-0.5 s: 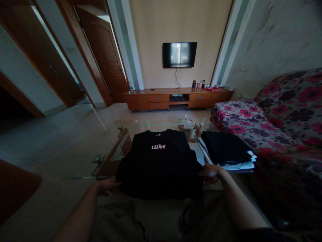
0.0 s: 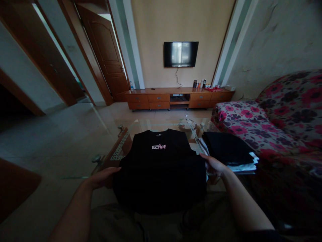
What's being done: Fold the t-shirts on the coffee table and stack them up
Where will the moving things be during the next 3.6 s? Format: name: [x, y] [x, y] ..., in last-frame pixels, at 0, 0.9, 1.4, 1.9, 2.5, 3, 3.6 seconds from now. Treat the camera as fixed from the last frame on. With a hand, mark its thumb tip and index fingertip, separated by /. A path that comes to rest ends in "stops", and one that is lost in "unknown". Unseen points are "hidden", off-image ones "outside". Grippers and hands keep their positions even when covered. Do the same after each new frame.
black t-shirt with white and pink logo: [159, 170] [160, 162] [158, 156] [161, 157] [160, 156] [160, 157] [159, 149]
left hand: [123, 168]/[124, 173] [126, 161]/[127, 151] [126, 160]/[128, 149] [124, 160]/[126, 154] [123, 163]/[133, 157] [133, 164]/[133, 162] [119, 150]/[119, 151]
right hand: [199, 155]/[198, 163] [199, 156]/[199, 149] [201, 159]/[197, 145] [199, 154]/[199, 151] [197, 156]/[193, 154] [194, 167]/[191, 163] [205, 148]/[203, 149]

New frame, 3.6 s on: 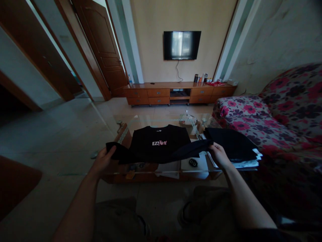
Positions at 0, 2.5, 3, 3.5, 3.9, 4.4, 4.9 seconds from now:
black t-shirt with white and pink logo: [160, 146] [161, 154] [161, 153] [162, 152] [167, 148] stops
left hand: [117, 147]/[118, 147] [126, 153]/[126, 151] [127, 150]/[126, 148] [127, 152]/[127, 152] [147, 148]/[147, 144] [160, 156]/[158, 147] [158, 156]/[155, 147]

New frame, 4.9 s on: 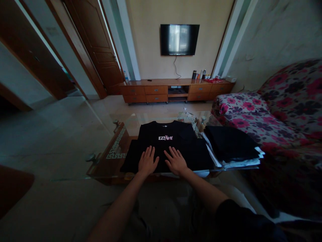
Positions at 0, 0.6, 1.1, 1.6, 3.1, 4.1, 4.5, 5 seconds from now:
left hand: [157, 157]/[154, 148] [141, 158]/[134, 150] [134, 149]/[133, 143] [130, 148]/[133, 144] [144, 150]/[145, 142] [154, 153]/[152, 144] [162, 162]/[159, 149] [140, 161]/[135, 150]
right hand: [166, 160]/[166, 151] [194, 152]/[199, 144] [200, 144]/[202, 138] [202, 144]/[199, 140] [187, 146]/[187, 138] [179, 153]/[180, 144] [177, 160]/[180, 148] [191, 159]/[194, 147]

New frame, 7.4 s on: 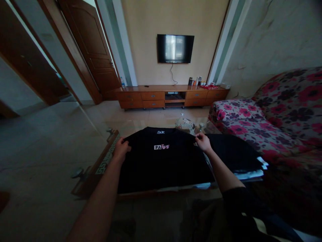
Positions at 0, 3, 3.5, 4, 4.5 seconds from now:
black t-shirt with white and pink logo: [163, 160] [162, 170] [164, 173] stops
left hand: [129, 142]/[130, 138] [127, 168]/[127, 164] [145, 167]/[146, 158] [156, 172]/[154, 160] [159, 157]/[156, 151]

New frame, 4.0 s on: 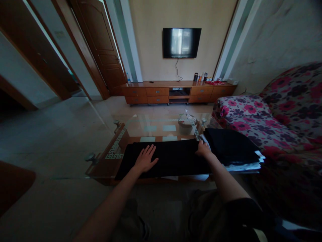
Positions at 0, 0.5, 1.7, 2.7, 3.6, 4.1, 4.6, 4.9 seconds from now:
black t-shirt with white and pink logo: [165, 159] [165, 159] [165, 159] [165, 159] [165, 159] [168, 158] [172, 157] [174, 156]
left hand: [157, 159]/[156, 149] [160, 147]/[158, 141] [148, 148]/[145, 141] [159, 160]/[158, 150] [156, 155]/[157, 151] unknown
right hand: [196, 154]/[199, 143] [183, 144]/[184, 141] [184, 146]/[188, 140] [173, 157]/[174, 148] unknown

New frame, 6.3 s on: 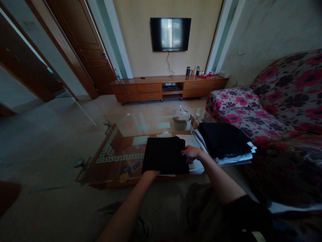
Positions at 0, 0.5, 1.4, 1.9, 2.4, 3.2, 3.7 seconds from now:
right hand: [179, 155]/[182, 154] [183, 153]/[183, 153] [181, 145]/[182, 136] [177, 147]/[175, 139] [160, 147]/[163, 139] [170, 144]/[175, 135] [171, 147]/[173, 138]

